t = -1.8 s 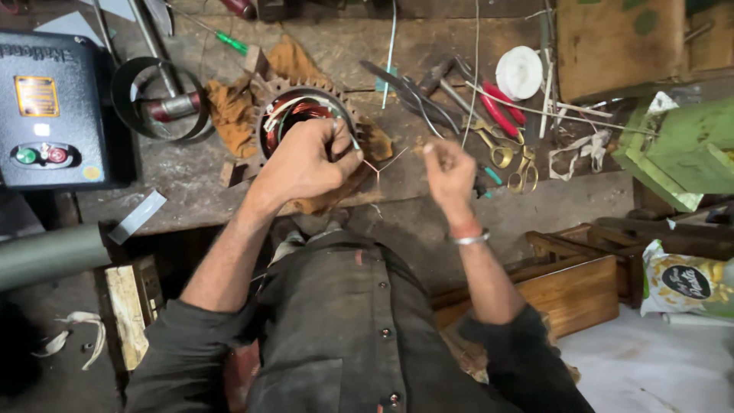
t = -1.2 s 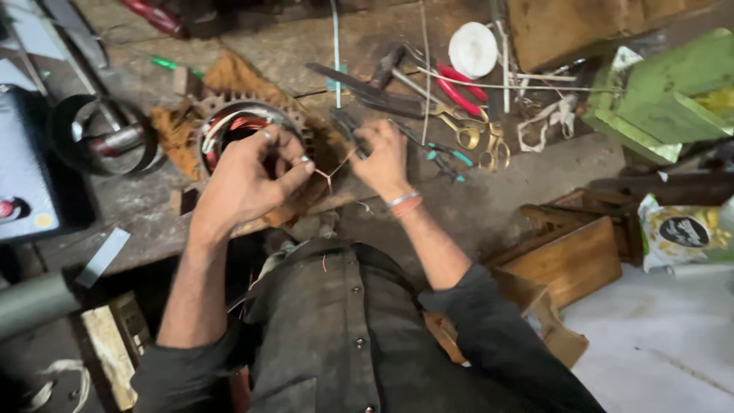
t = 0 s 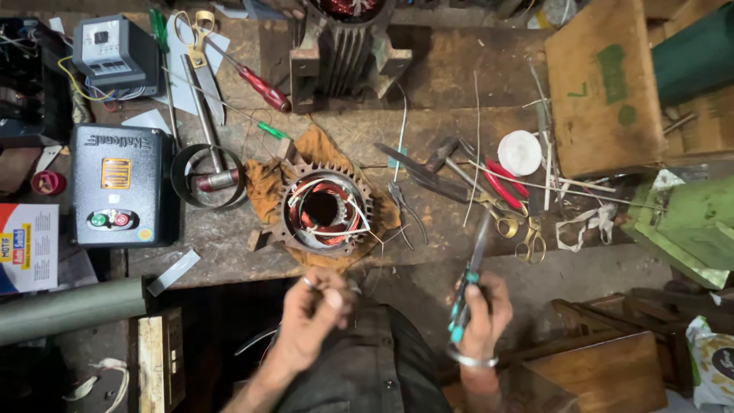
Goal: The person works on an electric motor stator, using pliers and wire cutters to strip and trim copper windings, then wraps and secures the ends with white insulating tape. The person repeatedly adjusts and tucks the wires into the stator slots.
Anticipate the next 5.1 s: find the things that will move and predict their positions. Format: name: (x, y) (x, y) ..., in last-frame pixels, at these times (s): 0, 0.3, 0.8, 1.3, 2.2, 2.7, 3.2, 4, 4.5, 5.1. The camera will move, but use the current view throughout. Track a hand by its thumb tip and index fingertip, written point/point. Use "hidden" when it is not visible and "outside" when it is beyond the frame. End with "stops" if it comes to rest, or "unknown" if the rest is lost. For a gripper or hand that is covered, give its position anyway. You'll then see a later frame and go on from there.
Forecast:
teal-handled needle-nose pliers: (469, 281) (352, 316) (281, 296) (277, 328) (333, 286) (335, 274) (328, 272) stops
red-handled combination pliers: (495, 176) (495, 176) (495, 176) (489, 174) (516, 260) (464, 276) (434, 288) (429, 289) (446, 288) (426, 275)
left hand: (339, 295)/(341, 287) (374, 323)/(378, 286) (297, 339)/(300, 264) (286, 368)/(286, 303) (318, 325)/(334, 271) (319, 308)/(335, 253) (317, 297)/(338, 243) stops
right hand: (472, 284)/(471, 278) (444, 290)/(447, 294) (503, 184)/(509, 186) (475, 177)/(489, 169) (508, 269)/(508, 250) (454, 302)/(454, 286) (451, 322)/(427, 290) (461, 336)/(433, 314) (463, 324)/(451, 290) (444, 308)/(432, 277)

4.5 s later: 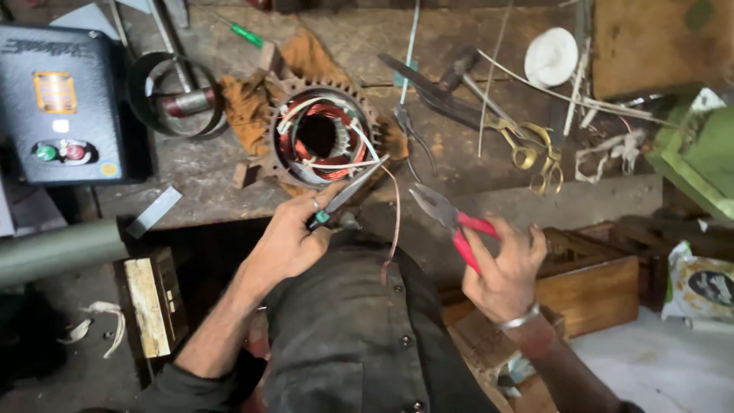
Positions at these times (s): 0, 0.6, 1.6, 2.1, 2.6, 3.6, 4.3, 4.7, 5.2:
red-handled combination pliers: (459, 225) (438, 214) (436, 242) (428, 234) (423, 234) (435, 222) (421, 233) (420, 239) (436, 232)
right hand: (476, 263)/(466, 228) (457, 246)/(447, 214) (460, 292)/(429, 254) (451, 279)/(420, 242) (461, 286)/(441, 261) (447, 260)/(446, 228) (438, 267)/(421, 248) (441, 297)/(412, 253) (447, 268)/(442, 234)

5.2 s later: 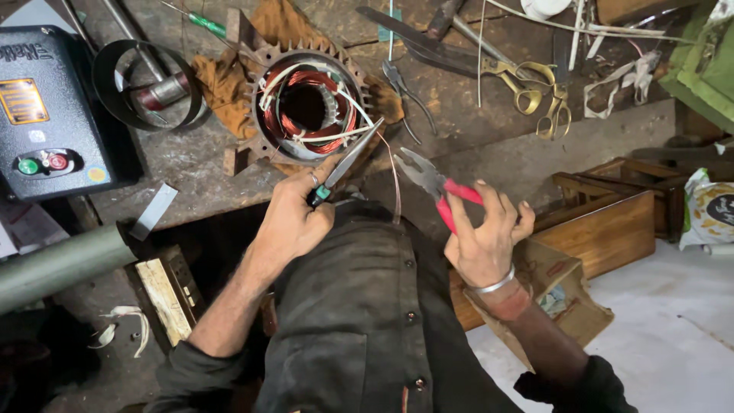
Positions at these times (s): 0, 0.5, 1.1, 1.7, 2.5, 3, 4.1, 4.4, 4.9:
teal-handled needle-nose pliers: (328, 185) (332, 182) (331, 185) (329, 237) (462, 112) (469, 119) stops
red-handled combination pliers: (444, 190) (438, 179) (427, 195) (484, 160) (498, 108) stops
dark metal wire cutters: (405, 96) (405, 96) (405, 96) (405, 96) (405, 96) (405, 96) (444, 79) (440, 100) (424, 111)
thin copper lead wire: (390, 151) (392, 147) (389, 143) (391, 142) (391, 142) (391, 142) (395, 117) (392, 135) (393, 135)
left hand: (317, 208)/(336, 151) (319, 207)/(339, 148) (322, 208)/(340, 149) (333, 258)/(336, 215) (496, 149)/(491, 83) (393, 216)/(381, 192) (425, 121)/(424, 126) (407, 139)/(387, 133) (407, 140)/(394, 138)
right hand: (459, 227)/(450, 193) (457, 215)/(445, 183) (437, 238)/(418, 221) (481, 190)/(479, 166) (467, 121)/(474, 101) (446, 94)/(452, 74) (453, 100)/(433, 99) (478, 109)/(443, 115) (461, 109)/(426, 126)

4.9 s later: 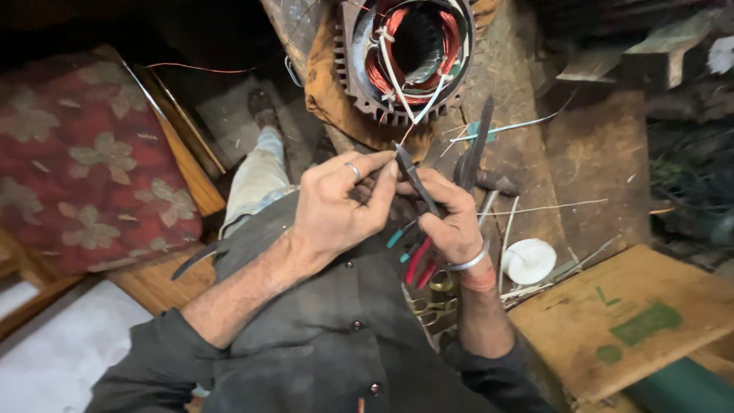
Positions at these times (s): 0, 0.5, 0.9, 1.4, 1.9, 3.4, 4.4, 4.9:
dark metal wire cutters: (417, 184) (418, 178) (410, 185) (485, 208) (496, 245) (520, 144) stops
thin copper lead wire: (398, 149) (399, 147) (386, 163) (470, 187) hidden hidden hidden hidden
left hand: (392, 169)/(391, 154) (390, 168)/(391, 151) (381, 175)/(381, 163) (466, 191)/(466, 188) (474, 228)/(483, 186) (395, 143)/(416, 131) (409, 134)/(420, 113) (413, 140)/(426, 119)
right hand: (426, 220)/(401, 190) (428, 215)/(403, 195) (415, 211)/(405, 211) (465, 213)/(468, 206) (465, 243)/(480, 240) (429, 126)/(417, 128) (438, 123)/(426, 123) (439, 122)/(425, 124)

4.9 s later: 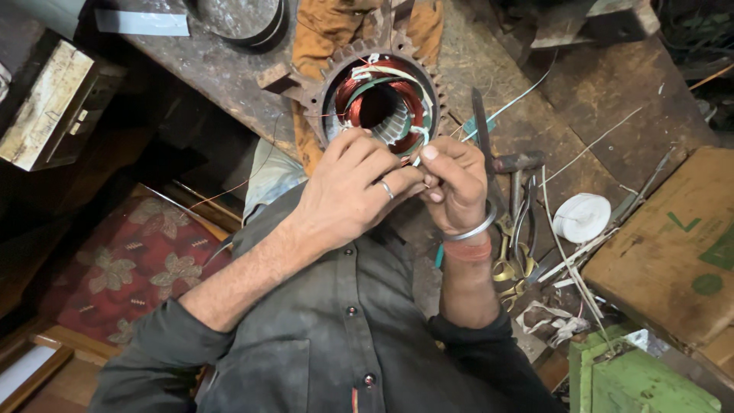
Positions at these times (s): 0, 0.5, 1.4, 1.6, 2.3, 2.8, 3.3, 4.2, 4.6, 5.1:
left hand: (417, 192)/(421, 174) (415, 195)/(411, 178) (406, 191)/(405, 180) (405, 188)/(405, 177) (406, 186)/(405, 180) (406, 186)/(407, 176) (409, 184)/(407, 172) (406, 177)/(400, 169) (405, 174)/(401, 167) (395, 192)/(405, 165)
right hand: (434, 151)/(422, 159) (417, 171)/(408, 160) (426, 167)/(413, 155) (425, 166)/(415, 154) (429, 167)/(419, 155) (430, 168)/(421, 155) (430, 168)/(421, 154) (439, 161)/(419, 149) stops

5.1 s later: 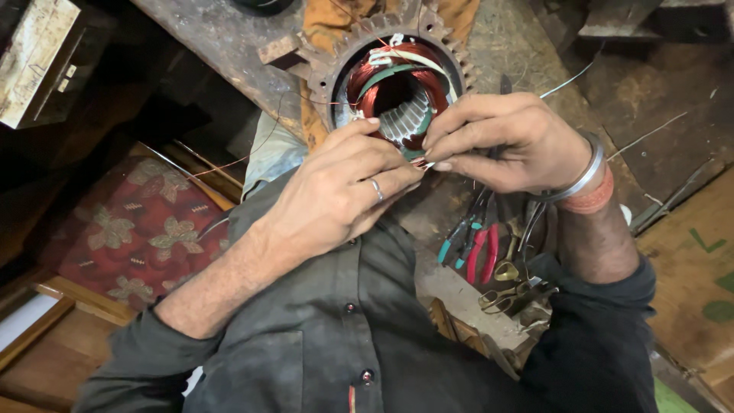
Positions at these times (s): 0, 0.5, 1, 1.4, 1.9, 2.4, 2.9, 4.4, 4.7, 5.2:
left hand: (403, 194)/(419, 167) (416, 193)/(417, 175) (417, 194)/(419, 175) (415, 195)/(421, 178) (417, 194)/(418, 179) (422, 196)/(421, 176) (419, 196)/(421, 179) (412, 186)/(412, 174) (404, 184)/(402, 172) (402, 186)/(402, 168)
right hand: (451, 165)/(437, 154) (448, 173)/(435, 164) (457, 168)/(439, 157) (448, 173)/(436, 165) (445, 176)/(431, 167) (449, 174)/(435, 164) (456, 169)/(440, 160) (440, 175)/(426, 163) (441, 169)/(429, 157) (433, 170)/(429, 157)

